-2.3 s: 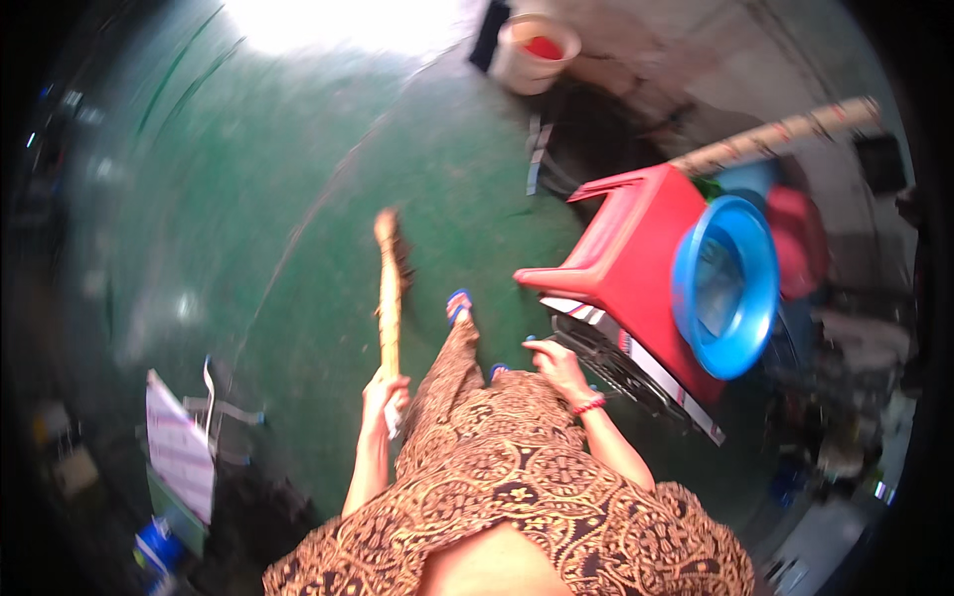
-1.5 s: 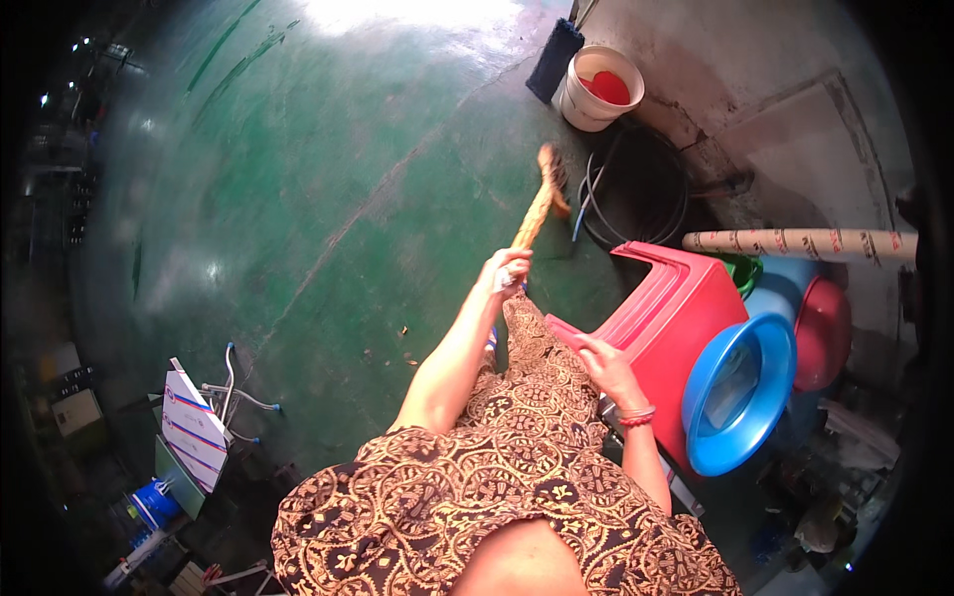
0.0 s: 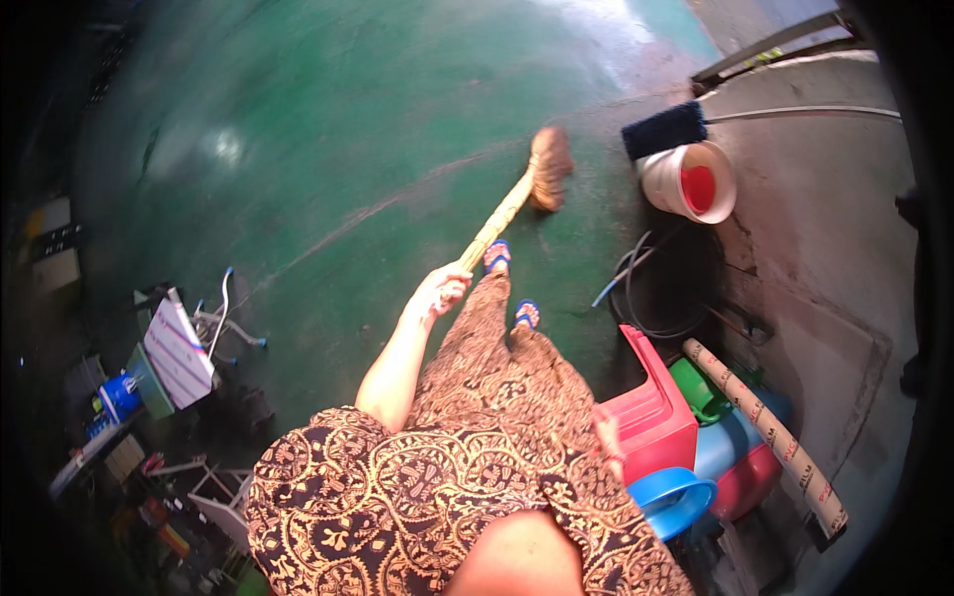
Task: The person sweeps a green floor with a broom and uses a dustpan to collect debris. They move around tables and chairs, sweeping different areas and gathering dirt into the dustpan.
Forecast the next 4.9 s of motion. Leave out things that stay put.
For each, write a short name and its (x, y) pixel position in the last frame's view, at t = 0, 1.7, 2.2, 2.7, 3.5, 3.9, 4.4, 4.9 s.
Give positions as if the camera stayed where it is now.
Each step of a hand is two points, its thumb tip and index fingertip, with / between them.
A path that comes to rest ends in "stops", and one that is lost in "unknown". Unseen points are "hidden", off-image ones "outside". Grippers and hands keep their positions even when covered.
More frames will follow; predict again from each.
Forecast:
straw broom with yellow handle: (511, 204) (698, 47) outside outside (408, 43) outside outside outside
left hand: (466, 274)/(463, 271) (366, 315)/(355, 287) (341, 247)/(332, 218) (373, 315)/(364, 291) (369, 234)/(367, 219) (332, 174)/(336, 165) (303, 154)/(314, 134) (322, 242)/(325, 223)
right hand: (594, 413)/(591, 406) (657, 101)/(657, 112) (673, 138)/(679, 140) (737, 31)/(740, 38) (579, 62)/(583, 66) (765, 71)/(740, 33) outside/(766, 2) (514, 40)/(513, 15)

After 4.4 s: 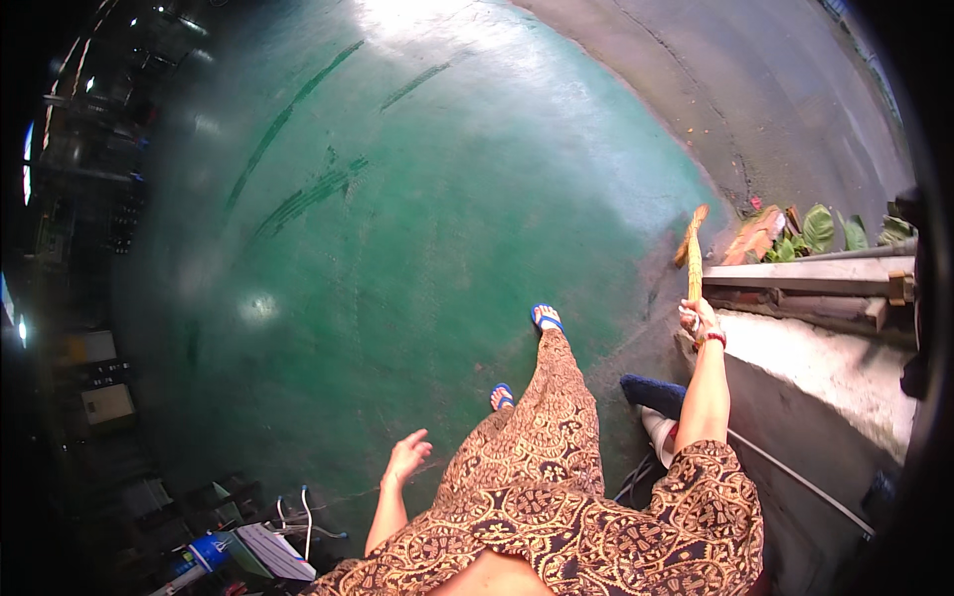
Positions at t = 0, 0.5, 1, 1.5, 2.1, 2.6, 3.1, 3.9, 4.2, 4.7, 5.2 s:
straw broom with yellow handle: (695, 259) (480, 306) (466, 238) (523, 171) (370, 404) (261, 382) (270, 349) (234, 418) (207, 363) (278, 459) (228, 463)
left hand: (424, 447)/(424, 431) (436, 488)/(433, 476) (444, 472)/(438, 459) (440, 517)/(437, 510) (458, 524)/(455, 517) (488, 511)/(485, 505) (461, 498)/(463, 495) (385, 529)/(386, 527) (387, 522)/(391, 519) (324, 520)/(330, 518) (338, 511)/(350, 511)
right hand: (683, 302)/(690, 300) (526, 382)/(527, 350) (567, 330)/(559, 299) (545, 190)/(551, 193) (434, 420)/(416, 399) (302, 359)/(294, 351) (299, 354)/(301, 351) (259, 404)/(255, 393) (215, 359)/(217, 356) (297, 449)/(289, 441) (221, 432)/(226, 426)

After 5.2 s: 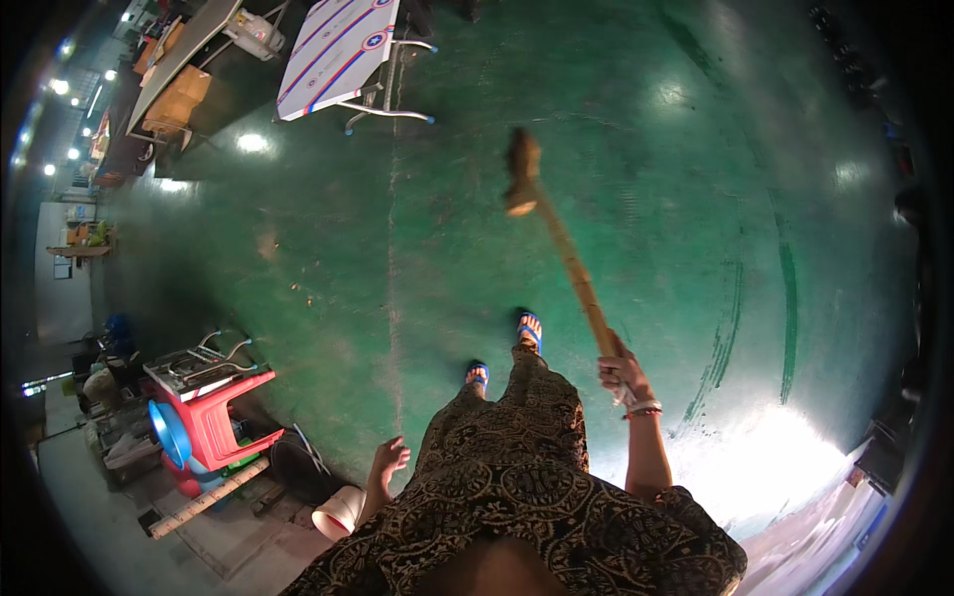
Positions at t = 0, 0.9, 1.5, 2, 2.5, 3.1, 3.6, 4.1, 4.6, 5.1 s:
straw broom with yellow handle: (560, 238) (514, 190) (549, 105) (676, 60) (492, 38) (435, 22) (440, 45) (487, 36) (381, 143) (332, 125)
left hand: (404, 447)/(400, 436) (403, 471)/(401, 470) (381, 261)/(380, 252) (412, 247)/(411, 245) (435, 246)/(428, 253) (502, 258)/(498, 263) (511, 272)/(510, 273) (455, 208)/(447, 209) (424, 288)/(421, 289) (415, 309)/(412, 314)
right hand: (603, 363)/(609, 331) (535, 259)/(538, 240) (611, 187)/(610, 169) (682, 62)/(681, 64) (509, 75)/(509, 68) (476, 51)/(473, 40) (508, 33)/(491, 35) (545, 39)/(545, 39) (425, 115)/(427, 109) (381, 109)/(374, 109)

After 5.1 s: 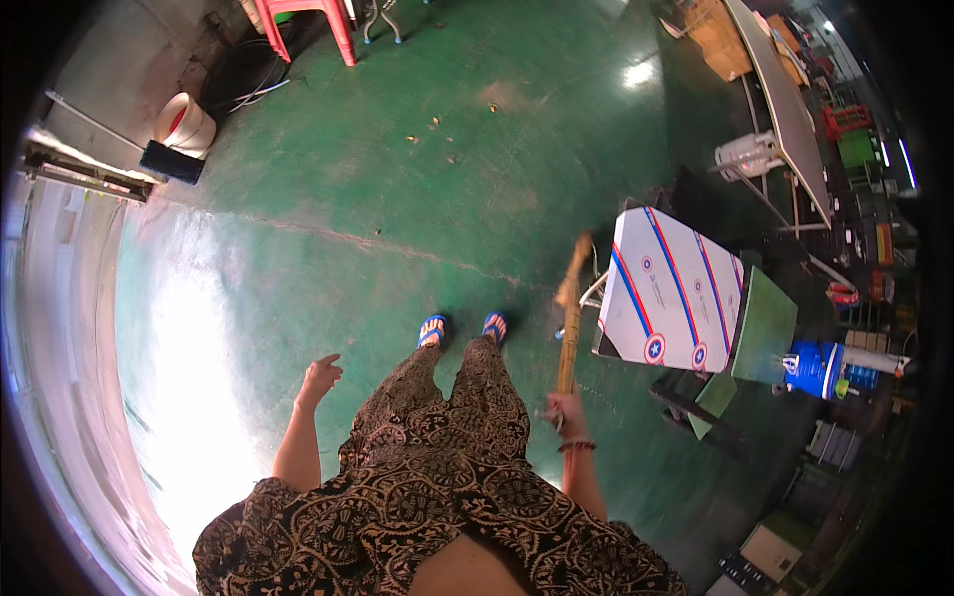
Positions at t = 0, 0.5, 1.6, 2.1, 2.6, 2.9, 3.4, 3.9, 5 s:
straw broom with yellow handle: (571, 320) (537, 249) (489, 172) (411, 370) (482, 237) (482, 210) (338, 415) (355, 296) (231, 334)
left hand: (338, 371)/(337, 356) (363, 432)/(365, 417) (428, 401)/(417, 392) (474, 464)/(462, 459) (480, 431)/(468, 425) (474, 335)/(485, 329) (393, 389)/(395, 391) (433, 320)/(424, 334) (274, 352)/(268, 356)
right hand: (551, 396)/(560, 379) (522, 294)/(530, 298) (587, 266)/(570, 233) (467, 347)/(471, 352) (593, 235)/(570, 225) (622, 211)/(592, 194) (440, 380)/(418, 371) (591, 213)/(589, 218) (599, 287)/(591, 281)

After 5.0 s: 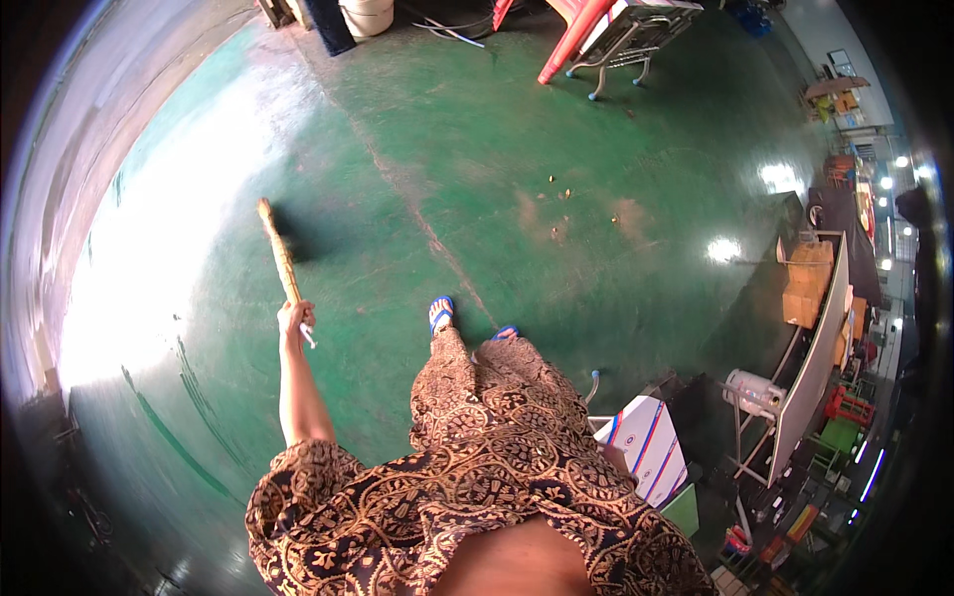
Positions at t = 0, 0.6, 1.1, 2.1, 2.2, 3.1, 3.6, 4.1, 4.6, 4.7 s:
straw broom with yellow handle: (282, 258) (512, 209) (595, 241) (655, 260) (661, 254) (488, 94) (622, 160) (663, 211) (675, 236) (677, 244)
left hand: (312, 306)/(303, 304) (495, 280)/(492, 263) (550, 321)/(545, 293) (633, 297)/(630, 296) (636, 291)/(632, 290) (490, 123)/(487, 127) (594, 195)/(590, 179) (621, 224)/(619, 214) (652, 256)/(649, 253) (657, 266)/(656, 260)
right hand: (597, 449)/(594, 438) (607, 466)/(607, 456) (610, 435)/(607, 427) (603, 448)/(600, 440) (607, 442)/(604, 435) (638, 369)/(633, 367) (601, 384)/(596, 380) (582, 394)/(577, 390) (598, 397)/(597, 391) (593, 403)/(591, 397)

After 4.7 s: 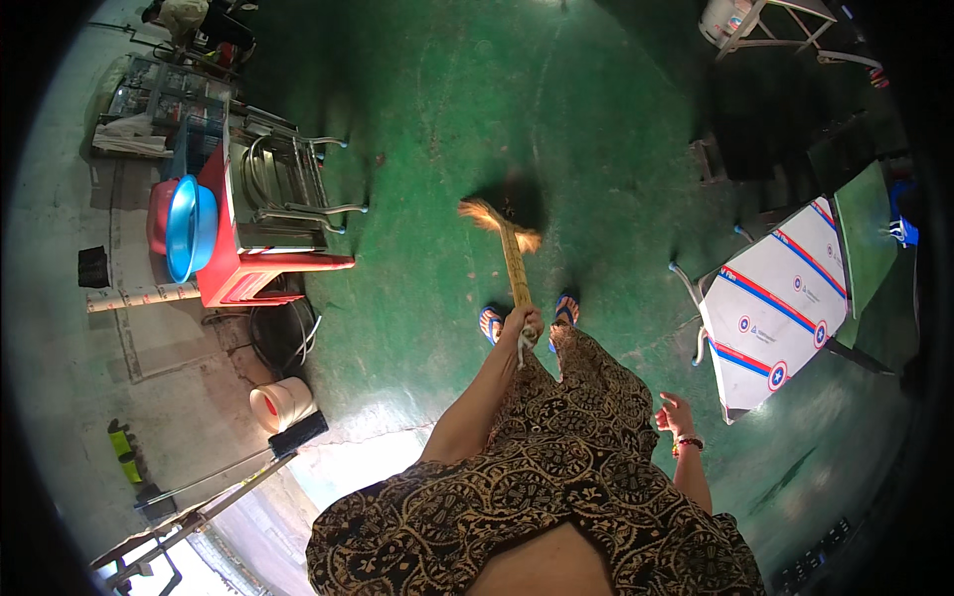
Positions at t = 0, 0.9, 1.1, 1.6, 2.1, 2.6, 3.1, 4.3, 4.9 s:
straw broom with yellow handle: (513, 261) (626, 285) (620, 286) (534, 197) (733, 199) (670, 154) (644, 63) outside outside
left hand: (535, 307)/(527, 312) (560, 342)/(568, 328) (580, 325)/(583, 320) (468, 267)/(478, 244) (689, 212)/(689, 213) (618, 166)/(615, 168) (634, 105)/(621, 105) outside outside
right hand: (664, 404)/(661, 393) (642, 401)/(640, 389) (652, 423)/(653, 410) (639, 384)/(637, 375) (665, 374)/(662, 364) (738, 336)/(735, 329) (734, 279)/(730, 272) outside outside

